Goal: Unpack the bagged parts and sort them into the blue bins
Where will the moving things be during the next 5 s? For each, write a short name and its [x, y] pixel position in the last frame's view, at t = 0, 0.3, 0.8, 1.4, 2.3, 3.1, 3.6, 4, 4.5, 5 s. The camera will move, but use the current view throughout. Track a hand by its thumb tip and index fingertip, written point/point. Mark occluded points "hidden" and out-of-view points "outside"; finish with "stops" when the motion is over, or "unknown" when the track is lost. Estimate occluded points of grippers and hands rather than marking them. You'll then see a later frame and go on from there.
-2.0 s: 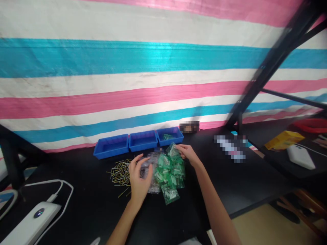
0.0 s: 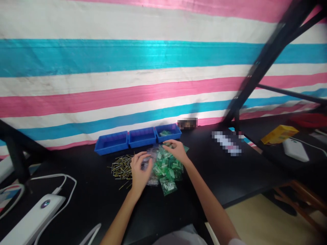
small bag of green parts: [168, 146] [160, 151] [157, 156] [153, 155] [160, 142] [171, 139] [172, 138] [166, 131] [165, 134] [165, 134]
left hand: [151, 160]/[151, 156] [156, 162]/[155, 163] [151, 160]/[151, 160] [149, 160]/[151, 158] [145, 160]/[149, 161] [148, 162]/[152, 162] [149, 162]/[153, 162] stops
right hand: [164, 146]/[164, 144] [158, 153]/[157, 149] [157, 159]/[155, 156] [165, 156]/[158, 161] [165, 143]/[165, 144] [176, 137]/[176, 140] [178, 137]/[178, 140] [174, 139]/[174, 134] [175, 146]/[177, 139] [173, 149]/[178, 138]

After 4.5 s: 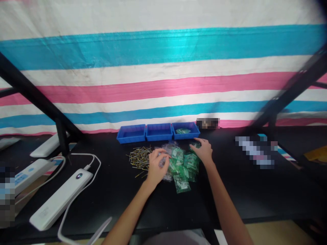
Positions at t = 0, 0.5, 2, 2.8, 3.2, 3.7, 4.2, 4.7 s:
small bag of green parts: hidden [193, 148] [173, 153] [172, 150] [170, 150] [183, 140] [191, 135] [185, 130]
left hand: [167, 158]/[171, 159] [168, 159]/[171, 160] [166, 155]/[167, 153] [165, 155]/[167, 151] [165, 154]/[165, 153] [162, 154]/[164, 151] [164, 155]/[167, 152] [165, 156]/[169, 154]
right hand: [192, 145]/[195, 139] [189, 147]/[196, 137] [174, 156]/[172, 152] [176, 151]/[175, 154] [173, 151]/[171, 149] [188, 138]/[187, 140] [196, 137]/[194, 137] [192, 146]/[195, 144]

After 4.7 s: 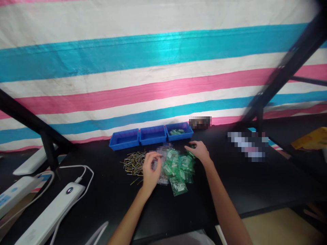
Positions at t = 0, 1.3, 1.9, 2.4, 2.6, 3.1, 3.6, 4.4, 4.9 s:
small bag of green parts: [192, 152] [180, 143] [166, 153] [163, 157] [165, 157] [164, 153] stops
right hand: [186, 146]/[190, 144] [175, 145]/[178, 148] [166, 158]/[163, 155] [169, 158]/[165, 160] [167, 160]/[165, 156] [167, 157]/[167, 152] [168, 157]/[166, 153] [175, 156]/[168, 157] [178, 156]/[169, 159]

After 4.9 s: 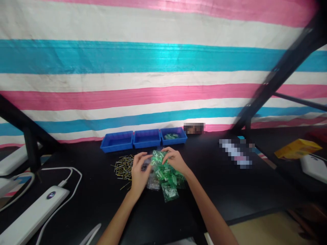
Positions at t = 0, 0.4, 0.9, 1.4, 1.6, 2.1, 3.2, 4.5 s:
small bag of green parts: [158, 158] [158, 160] [161, 151] [177, 142] [175, 143] [171, 135] stops
small bag of green parts: hidden hidden hidden hidden hidden hidden [177, 161] [163, 156]
left hand: [151, 162]/[152, 156] [151, 163]/[154, 160] [151, 162]/[152, 158] [155, 165]/[157, 161] [155, 166]/[158, 162] [154, 165]/[157, 161] [156, 165]/[158, 164] [159, 167]/[157, 170]
right hand: [171, 161]/[161, 164] [167, 159]/[163, 160] [167, 149]/[167, 151] [181, 142]/[180, 143] [179, 143]/[179, 144] [176, 144]/[176, 140] [177, 167]/[177, 155] [162, 157]/[160, 154]

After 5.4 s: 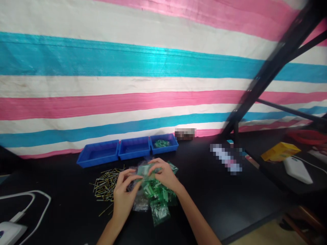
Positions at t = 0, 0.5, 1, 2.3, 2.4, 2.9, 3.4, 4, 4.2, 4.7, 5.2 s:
small bag of green parts: [145, 170] [144, 171] [155, 155] [163, 144] stops
small bag of green parts: hidden hidden hidden hidden hidden [169, 169] [168, 158] [143, 172] [144, 177] [142, 169] [166, 157]
right hand: [154, 174]/[148, 175] [149, 180]/[146, 181] [160, 158]/[161, 165] [167, 160]/[169, 157] [167, 162]/[170, 158] [167, 174]/[169, 162] [167, 159]/[169, 158] [145, 178]/[142, 175] [149, 177]/[143, 178] [145, 176]/[143, 173] [170, 152]/[170, 160]

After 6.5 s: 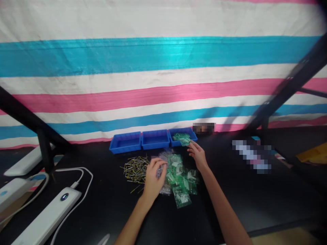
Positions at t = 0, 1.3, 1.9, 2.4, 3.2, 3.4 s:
right hand: [190, 144]/[190, 141] [189, 145]/[188, 138] [178, 157]/[178, 151] [177, 163]/[177, 150] [179, 154]/[177, 149] [175, 161]/[173, 157]

